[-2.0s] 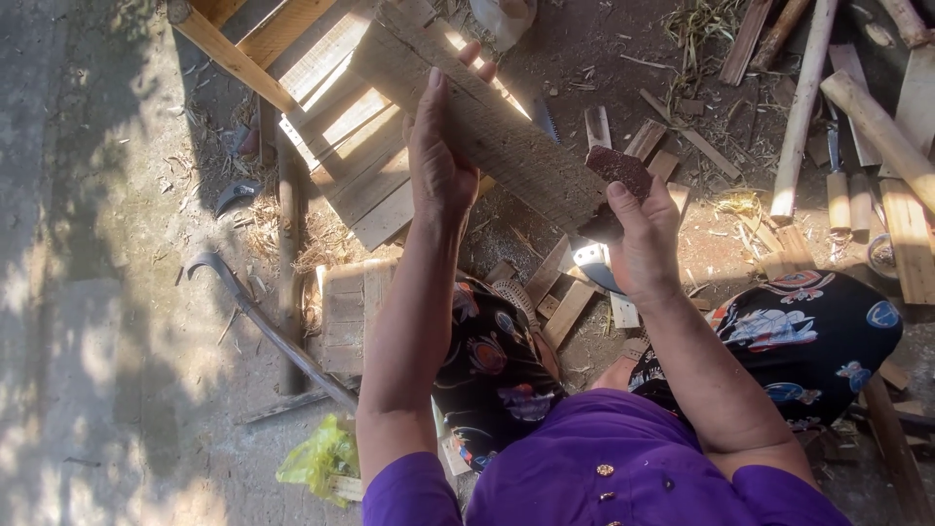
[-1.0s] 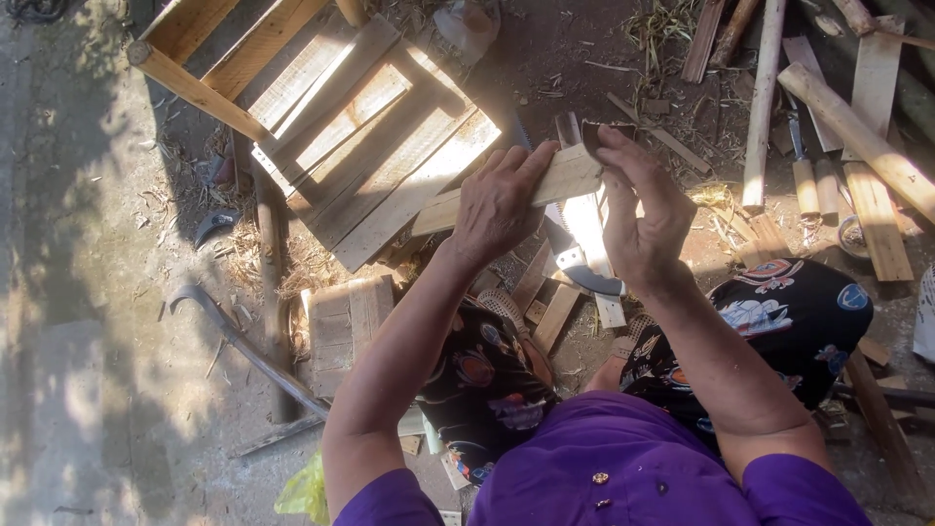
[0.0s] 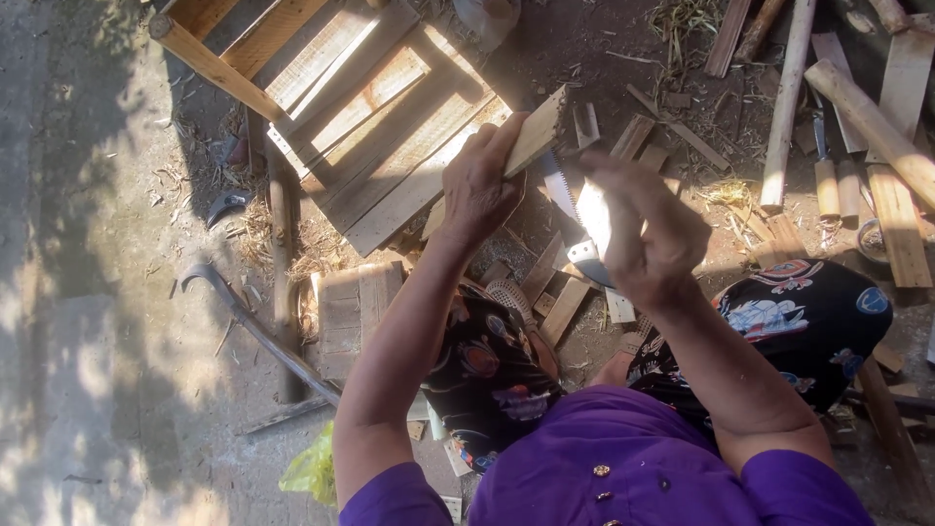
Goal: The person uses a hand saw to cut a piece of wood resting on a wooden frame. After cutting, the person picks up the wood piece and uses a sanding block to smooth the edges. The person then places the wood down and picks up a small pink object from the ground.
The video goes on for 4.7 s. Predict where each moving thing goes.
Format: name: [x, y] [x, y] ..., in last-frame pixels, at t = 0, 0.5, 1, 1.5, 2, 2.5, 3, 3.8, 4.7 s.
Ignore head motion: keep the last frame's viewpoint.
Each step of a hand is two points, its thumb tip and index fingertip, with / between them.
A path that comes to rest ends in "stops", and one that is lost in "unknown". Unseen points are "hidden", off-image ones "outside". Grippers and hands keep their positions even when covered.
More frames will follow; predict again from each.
short wooden plank: [504, 158] [507, 159] [510, 165] [489, 156] [370, 122] [386, 160] [414, 163] stops
brown sandpaper piece: [584, 158] [544, 215] [564, 114] [559, 193] [573, 181] [504, 140] [399, 175] [467, 127] [422, 141]
left hand: [517, 148]/[527, 114] [516, 151]/[533, 108] [537, 167]/[553, 170] [455, 108]/[503, 90] [331, 117]/[308, 85] [337, 148]/[345, 137] [346, 155]/[353, 134] [354, 157]/[371, 134] [353, 164]/[364, 145]
right hand: [597, 193]/[581, 180] [582, 227]/[563, 220] [560, 147]/[550, 132] [568, 205]/[560, 177] [584, 172]/[578, 164] [509, 155]/[509, 120] [417, 191]/[398, 176] [482, 136]/[464, 126] [454, 146]/[434, 128]

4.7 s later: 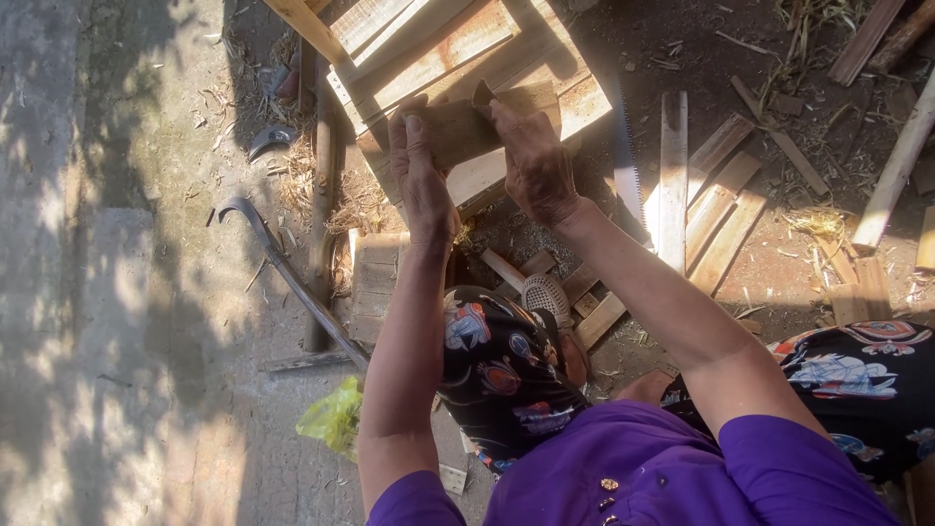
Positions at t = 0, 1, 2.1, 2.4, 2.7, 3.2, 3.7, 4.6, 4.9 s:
short wooden plank: [470, 127] [518, 109] [584, 134] [599, 133] [594, 130] [589, 125] [567, 142] [645, 213] [648, 202]
brown sandpaper piece: [485, 105] [582, 73] [683, 97] [614, 114] [604, 124] [732, 162] [732, 194] [706, 168] [715, 143]
left hand: [411, 126]/[425, 105] [430, 118]/[445, 106] [497, 121]/[512, 109] [512, 122]/[533, 108] [505, 115]/[522, 100] [506, 106]/[523, 85] [457, 148]/[470, 129] [579, 229]/[620, 228] [590, 216]/[635, 254]
right hand: [518, 115]/[500, 92] [597, 108]/[580, 84] [684, 125]/[671, 109] [638, 154]/[624, 136] [631, 153]/[619, 142] [745, 175]/[743, 186] [750, 201]/[734, 203] [746, 163]/[732, 156] [759, 147]/[744, 136]

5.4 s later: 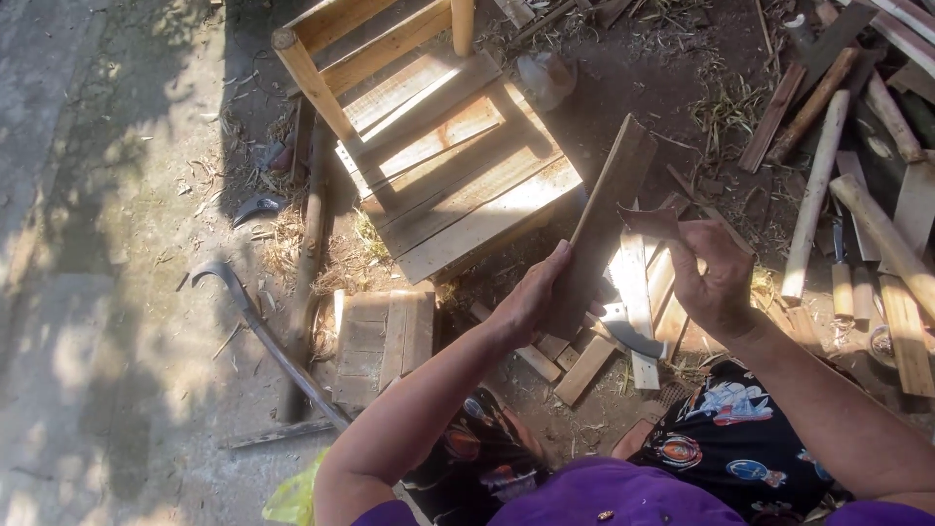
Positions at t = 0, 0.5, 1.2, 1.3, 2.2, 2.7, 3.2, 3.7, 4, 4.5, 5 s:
short wooden plank: [599, 226] [580, 200] [578, 210] [587, 223] [585, 225] [560, 216] [574, 199] [560, 202] [539, 181] [568, 184] [592, 214]
brown sandpaper piece: [650, 222] [580, 253] [569, 247] [590, 203] [606, 191] [593, 182] [549, 214] [545, 222] [529, 243] [554, 245] [569, 250]
left hand: [564, 241]/[605, 274] [541, 216]/[592, 233] [538, 215]/[582, 261] [536, 216]/[583, 272] [526, 211]/[580, 253] [502, 209]/[555, 242] [516, 205]/[561, 240] [507, 212]/[556, 236] [508, 222]/[525, 232] [542, 206]/[550, 231] [560, 223]/[590, 260]
right hand: [673, 243]/[667, 239] [596, 270]/[580, 255] [579, 256]/[565, 249] [599, 224]/[584, 217] [617, 209]/[606, 199] [596, 213]/[582, 209] [560, 245]/[546, 231] [566, 240]/[547, 233] [538, 273]/[531, 257] [555, 278]/[560, 251] [586, 255]/[574, 246]

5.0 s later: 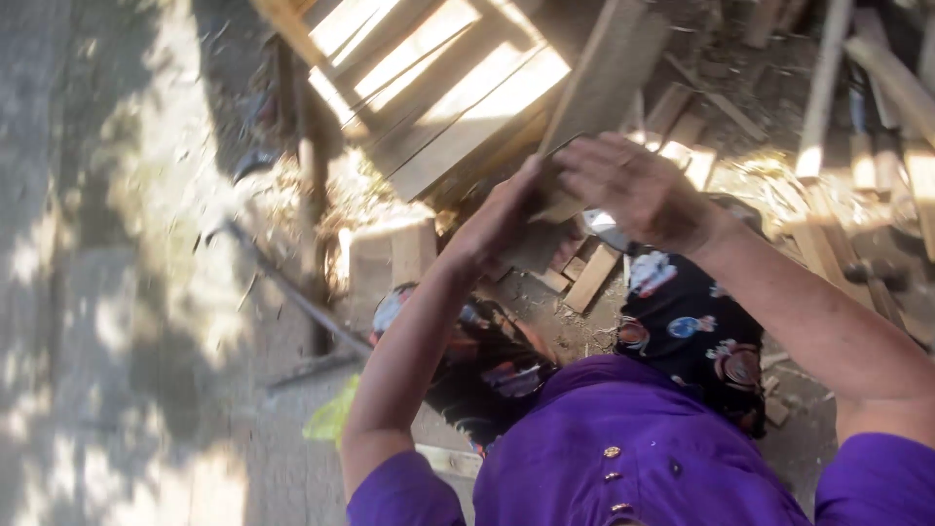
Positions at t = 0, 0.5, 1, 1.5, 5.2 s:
short wooden plank: [577, 131] [559, 148] [581, 137] [600, 144] [428, 112]
brown sandpaper piece: [560, 178] [579, 145] [603, 96] [613, 93] [437, 129]
left hand: [540, 148]/[582, 185] [533, 170]/[591, 177] [563, 177]/[595, 175] [575, 168]/[580, 197] [446, 131]/[425, 123]
right hand: [579, 180]/[564, 172] [610, 145]/[595, 142] [618, 114]/[615, 115] [639, 107]/[629, 101] unknown

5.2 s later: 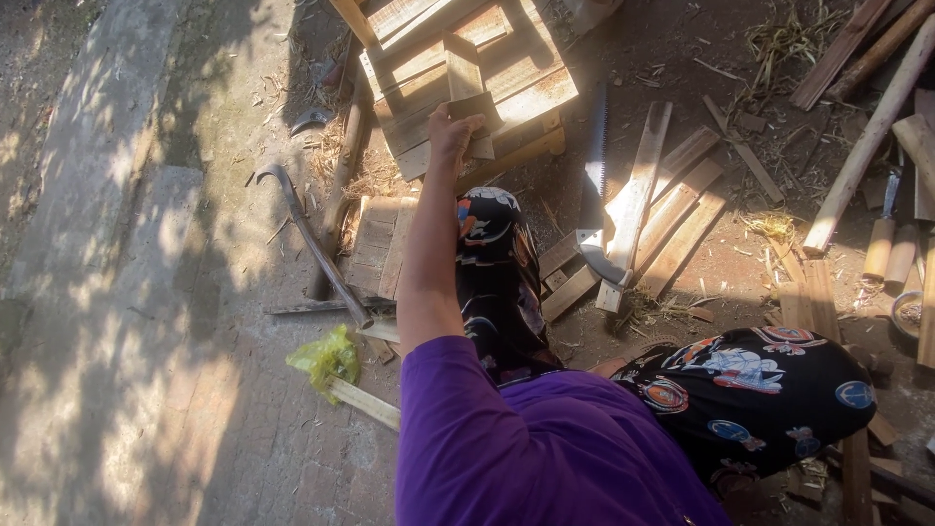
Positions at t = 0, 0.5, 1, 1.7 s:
short wooden plank: [467, 95] [482, 85] [420, 127] [420, 127]
brown sandpaper piece: [472, 113] [485, 118] [440, 115] hidden
small pink timer with blue buttons: hidden hidden [578, 134] [376, 315]
left hand: [479, 115]/[463, 103] [477, 125]/[442, 86] [506, 139]/[495, 94] [352, 313]/[367, 305]

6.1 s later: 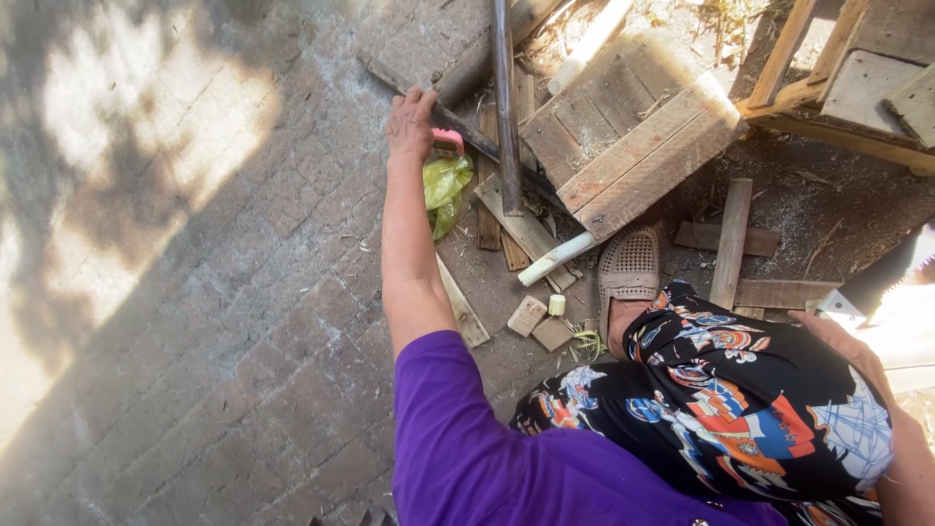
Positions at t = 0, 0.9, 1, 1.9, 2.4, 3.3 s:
small pink timer with blue buttons: [446, 140] [443, 159] [443, 159] [454, 159] hidden hidden
left hand: [432, 95]/[431, 98] [426, 126]/[426, 115] [422, 126]/[422, 118] [465, 170]/[444, 124] [466, 170]/[462, 134] [454, 169]/[444, 137]

